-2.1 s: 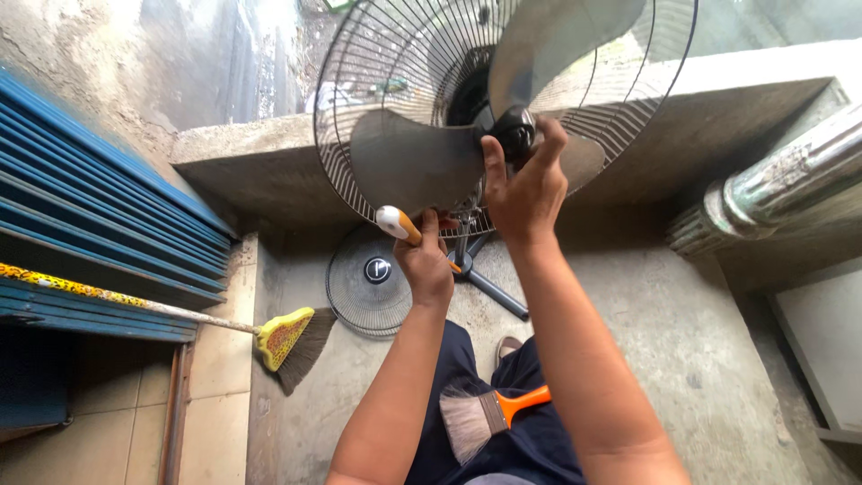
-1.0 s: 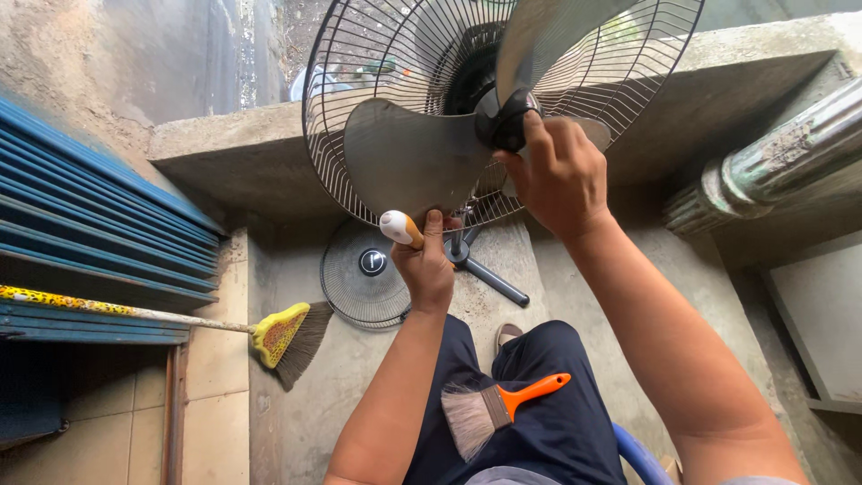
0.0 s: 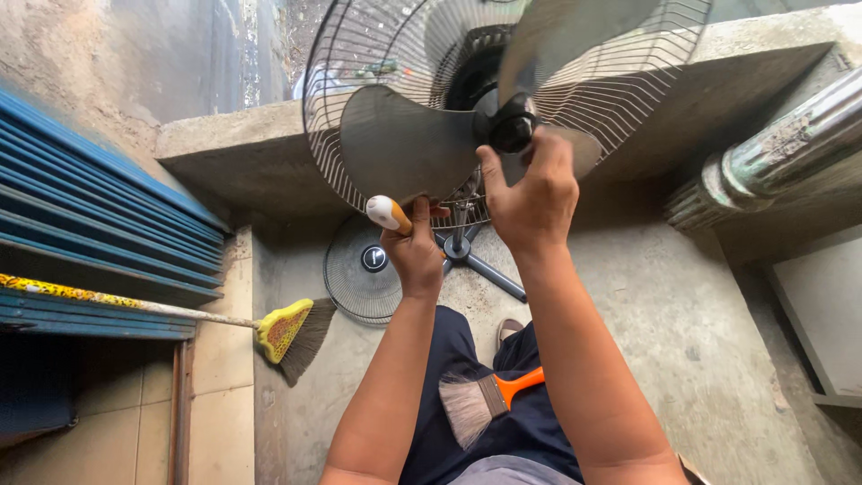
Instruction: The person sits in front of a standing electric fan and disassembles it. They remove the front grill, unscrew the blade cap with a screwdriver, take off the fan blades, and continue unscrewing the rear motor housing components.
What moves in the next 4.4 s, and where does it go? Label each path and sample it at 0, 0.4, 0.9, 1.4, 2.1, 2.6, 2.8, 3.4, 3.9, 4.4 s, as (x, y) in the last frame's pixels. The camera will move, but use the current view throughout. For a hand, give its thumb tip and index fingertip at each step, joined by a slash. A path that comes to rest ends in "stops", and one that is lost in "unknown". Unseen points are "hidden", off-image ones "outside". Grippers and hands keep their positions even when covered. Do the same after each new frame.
black blade cap: (512, 132) (512, 134) (510, 135) (508, 134) (508, 136) (509, 136) (506, 137) (507, 137) (522, 169) (563, 161)
orange and white screwdriver: (395, 220) (395, 219) (393, 218) (392, 218) (390, 218) (391, 216) (390, 216) (391, 216) (393, 221) (438, 214)
left hand: (423, 200)/(429, 199) (423, 200)/(426, 197) (420, 197)/(425, 198) (418, 198)/(425, 201) (418, 200)/(423, 199) (418, 198)/(424, 199) (416, 198)/(421, 198) (415, 198)/(422, 198) (417, 203)/(418, 206) (463, 200)/(446, 176)
right hand: (485, 148)/(518, 145) (483, 173)/(517, 175) (491, 177)/(532, 143) (490, 170)/(536, 152) (483, 170)/(536, 138) (491, 169)/(534, 136) (488, 165)/(521, 151) (481, 162)/(529, 152) (494, 174)/(531, 145) (538, 164)/(544, 140)

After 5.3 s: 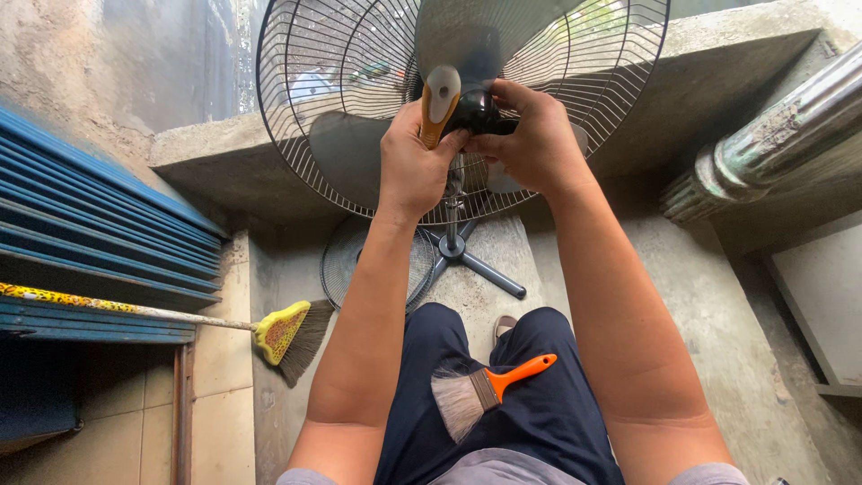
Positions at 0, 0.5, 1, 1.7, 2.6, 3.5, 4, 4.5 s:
grey three-blade fan propeller: (471, 110) (474, 118) (476, 114) (473, 118) (466, 131) (473, 133) (479, 138) (465, 138)
black blade cap: (504, 125) (512, 132) (512, 130) (512, 134) (550, 87) hidden hidden hidden
orange and white screwdriver: (436, 110) (452, 117) (451, 120) (450, 118) (445, 120) (455, 133) (466, 133) (444, 136)
left hand: (465, 133)/(456, 99) (481, 153)/(461, 111) (481, 150)/(459, 112) (478, 140)/(459, 111) (462, 147)/(451, 97) (477, 156)/(468, 113) (479, 158)/(474, 117) (464, 163)/(464, 130)
right hand: (461, 147)/(476, 87) (483, 153)/(479, 94) (483, 138)/(479, 94) (485, 140)/(474, 110) (534, 108)/(508, 73) (495, 121)/(479, 120) (497, 118)/(485, 118) (495, 125)/(483, 128)

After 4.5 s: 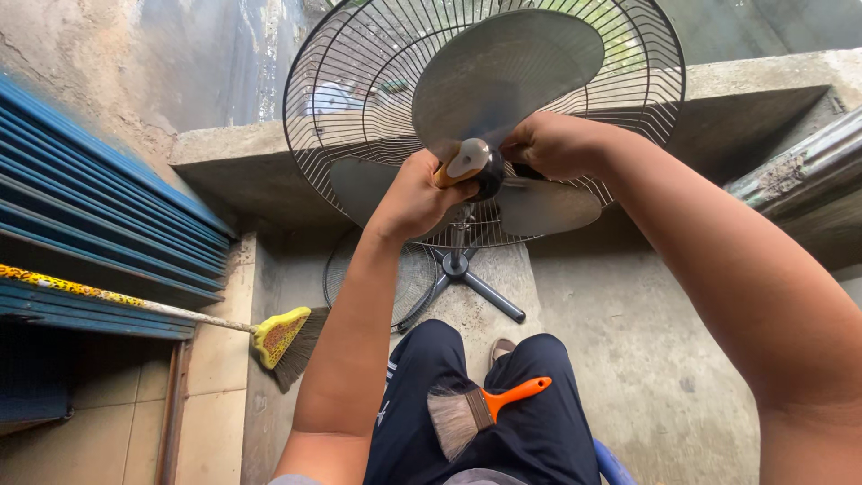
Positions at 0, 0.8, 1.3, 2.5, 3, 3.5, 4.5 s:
grey three-blade fan propeller: (480, 167) (504, 203) (431, 221) (336, 285) (348, 292) (374, 297) (370, 290)
black blade cap: hidden hidden hidden hidden (390, 271) (388, 311) (401, 287)
orange and white screwdriver: (459, 164) (489, 208) (404, 227) (326, 295) (337, 284) (363, 290) (371, 275)
left hand: (476, 192)/(479, 161) (497, 229)/(499, 200) (432, 241)/(427, 218) (342, 303)/(326, 293) (353, 287)/(340, 289) (377, 289)/(368, 298) (384, 282)/(384, 280)
right hand: (509, 157)/(497, 158) (490, 143)/(485, 142) (516, 149)/(503, 129) (376, 283)/(372, 272) (378, 279)/(377, 260) (380, 298)/(384, 290) (394, 286)/(393, 275)

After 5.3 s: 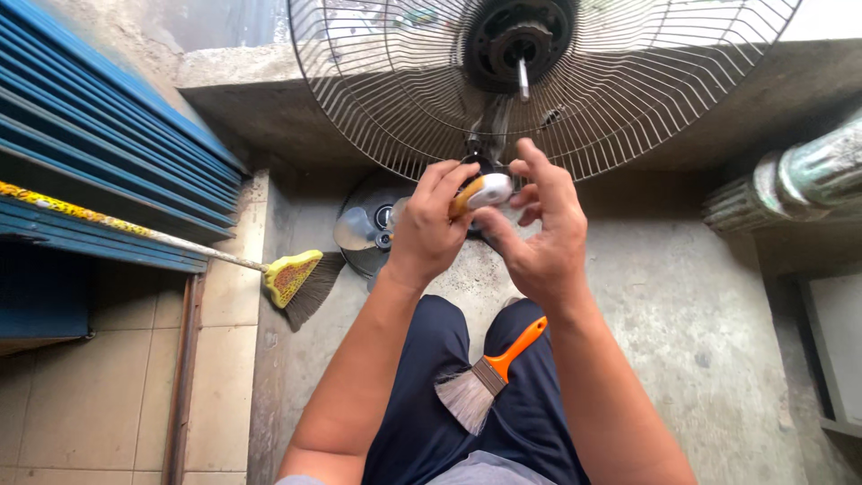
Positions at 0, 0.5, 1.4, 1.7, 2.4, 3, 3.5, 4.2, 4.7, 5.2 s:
black blade cap: (444, 205) (470, 175) (404, 239) (407, 260) hidden hidden hidden hidden hidden hidden
orange and white screwdriver: (477, 195) (540, 192) (403, 222) (431, 238) (420, 238) (528, 212) (582, 122) (578, 70) (688, 35) hidden
left hand: (472, 205)/(473, 164) (474, 202)/(460, 166) (400, 228)/(410, 240) (414, 249)/(409, 260) (406, 241)/(401, 235) (464, 167)/(479, 156) (473, 45)/(538, 83) (527, 94)/(525, 24) (548, 65)/(521, 12) (542, 53)/(509, 25)
right hand: (483, 217)/(526, 152) (576, 182)/(581, 164) (395, 239)/(398, 218) (418, 252)/(422, 244) (414, 254)/(421, 248) (505, 237)/(506, 231) (539, 136)/(549, 126) (553, 91)/(564, 46) (664, 22)/outside outside

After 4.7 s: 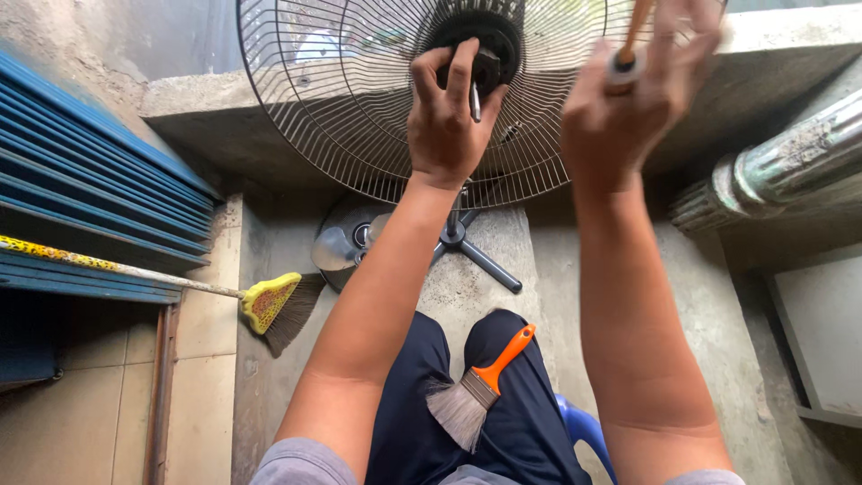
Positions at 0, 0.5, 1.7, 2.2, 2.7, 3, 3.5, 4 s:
orange and white screwdriver: (625, 61) hidden (448, 13) (451, 59) (443, 54) (428, 59) (429, 71) (424, 102)
left hand: (504, 89)/(472, 41) (497, 77)/(463, 54) (456, 21)/(452, 11) (447, 69)/(454, 68) (443, 63)/(451, 66) (430, 71)/(436, 67) (436, 77)/(443, 58) (437, 106)/(441, 76)
right hand: (603, 49)/outside outside/(678, 9) (444, 93)/(502, 54) (454, 89)/(496, 52) (454, 94)/(487, 57) (451, 101)/(464, 57) (459, 100)/(467, 41) (513, 365)/(491, 359)

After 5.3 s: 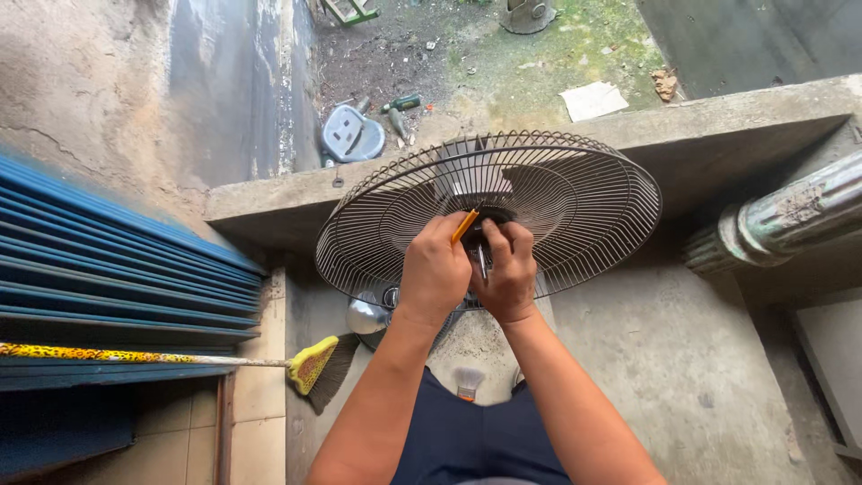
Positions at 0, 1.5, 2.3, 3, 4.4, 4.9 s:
orange and white screwdriver: (462, 226) (451, 251) (453, 254) stops
left hand: (456, 233)/(468, 211) (454, 248)/(460, 226) (453, 249)/(459, 226) (455, 248)/(461, 229) (455, 256)/(466, 228) (451, 259)/(459, 232)
right hand: (468, 249)/(489, 217) (485, 250)/(500, 218) (482, 250)/(488, 222) (493, 246)/(495, 218) (501, 260)/(513, 224) (496, 263)/(519, 223)

